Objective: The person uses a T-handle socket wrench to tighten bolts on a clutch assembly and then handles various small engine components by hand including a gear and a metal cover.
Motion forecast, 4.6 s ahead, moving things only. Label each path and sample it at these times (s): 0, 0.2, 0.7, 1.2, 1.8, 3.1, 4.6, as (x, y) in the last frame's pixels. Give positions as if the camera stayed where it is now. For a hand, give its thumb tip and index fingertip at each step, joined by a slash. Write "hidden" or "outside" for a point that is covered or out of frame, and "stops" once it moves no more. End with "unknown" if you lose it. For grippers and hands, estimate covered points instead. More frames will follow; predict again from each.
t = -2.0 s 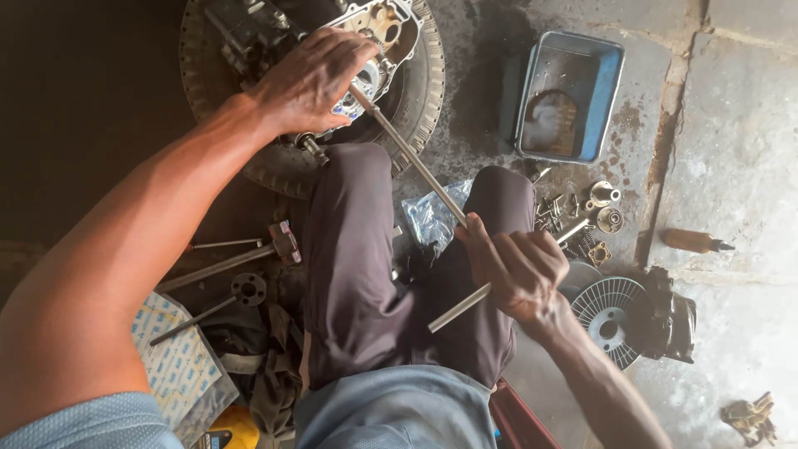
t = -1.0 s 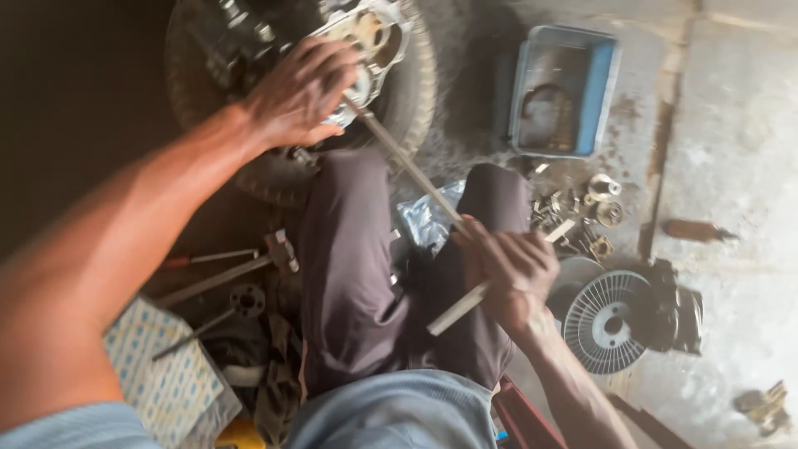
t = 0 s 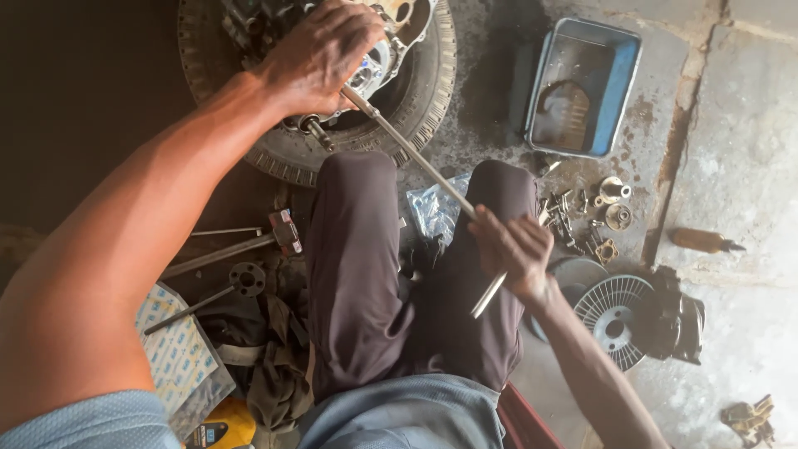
T-handle socket wrench: (434, 175) (429, 188) (436, 171) (434, 181) (626, 186) (511, 234) (488, 229)
grey-brown cloth rag: hidden hidden hidden hidden (462, 279) (459, 305) (292, 308)
left hand: (355, 94)/(379, 24) (350, 64)/(382, 23) (371, 44)/(386, 25) (354, 57)/(373, 49) (359, 146)/(363, 47) (447, 308)/(441, 303) (274, 354)/(274, 349)
right hand: (476, 218)/(483, 202) (461, 232)/(469, 214) (470, 200)/(472, 187) (469, 213)/(473, 191) (672, 268)/(671, 253) (510, 302)/(507, 282) (383, 282)/(379, 254)

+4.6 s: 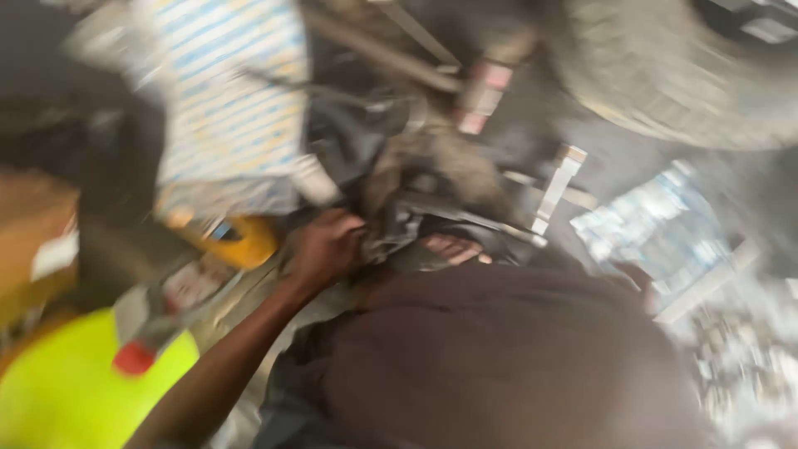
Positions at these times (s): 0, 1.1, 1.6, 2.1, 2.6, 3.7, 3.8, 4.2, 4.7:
grey-brown cloth rag: (418, 200) (556, 282) stops
flanged round metal cover: hidden outside (737, 322) (742, 284) (690, 307) outside outside (675, 415) (711, 275)
left hand: (356, 230)/(360, 225) (402, 249)/(403, 239) (371, 247)/(371, 230) (509, 267)/(538, 252) (541, 282)/(541, 276) (530, 222)/(538, 208) (529, 221)/(537, 206) stops
right hand: (547, 259)/(576, 226) outside (764, 323)/(781, 343) (796, 333)/(760, 295) (780, 353)/(761, 312) outside/(740, 444) outside/(743, 443) outside/(765, 396) outside/(765, 257)

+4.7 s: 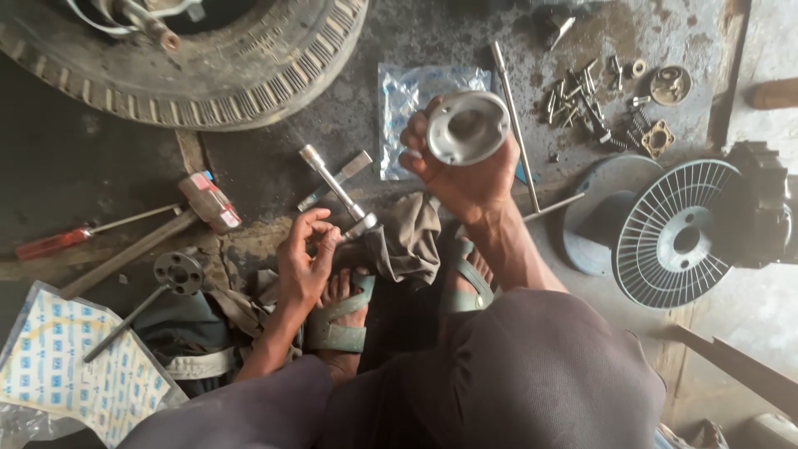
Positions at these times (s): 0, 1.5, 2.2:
flanged round metal cover: (468, 127) outside outside
left hand: (335, 231)/(327, 212) (229, 85)/(208, 73) (223, 89)/(204, 73)
right hand: (501, 113)/(433, 104) outside outside

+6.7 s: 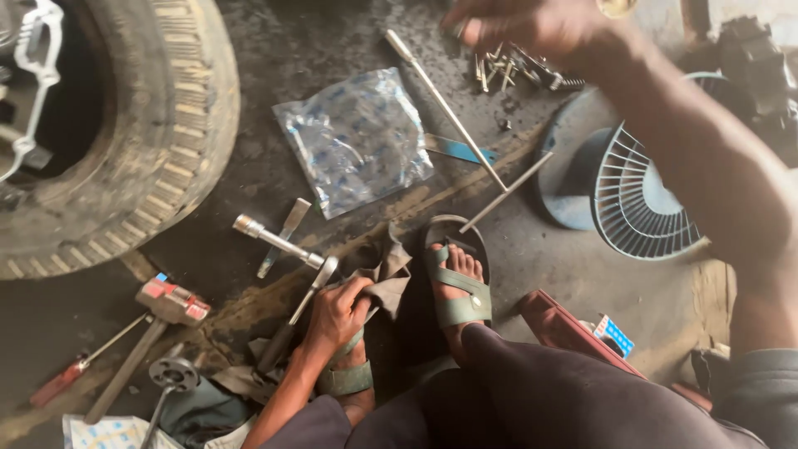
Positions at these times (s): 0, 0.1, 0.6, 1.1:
small dark metal ring gear: (464, 30) (408, 89) (314, 165) (349, 242)
left hand: (363, 295)/(368, 282) (363, 296)/(368, 283) (380, 312)/(384, 285) (364, 308)/(351, 275)
right hand: (449, 50)/(427, 43) (421, 75)/(391, 77) (343, 148)/(302, 171) (398, 256)/(343, 250)

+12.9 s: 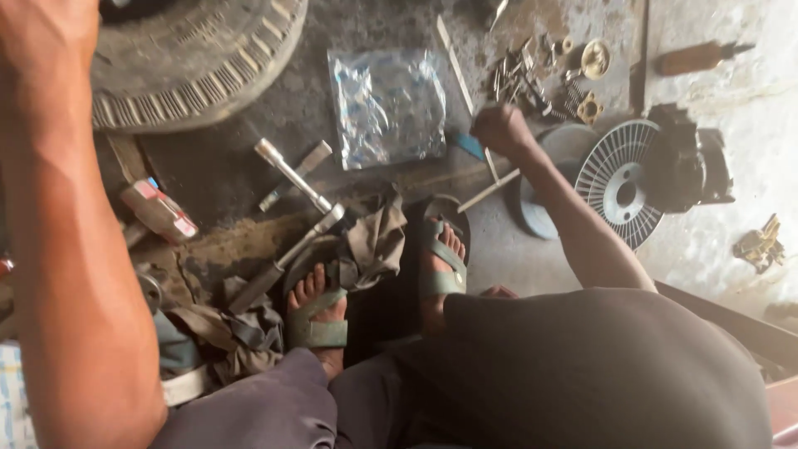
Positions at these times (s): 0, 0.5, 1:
T-handle socket wrench: (471, 110) (540, 113) (533, 126)
grey-brown cloth rag: (372, 239) (376, 232) (325, 173)
right hand: (475, 125)/(478, 123) (476, 92)/(462, 100) (481, 120)/(463, 119)

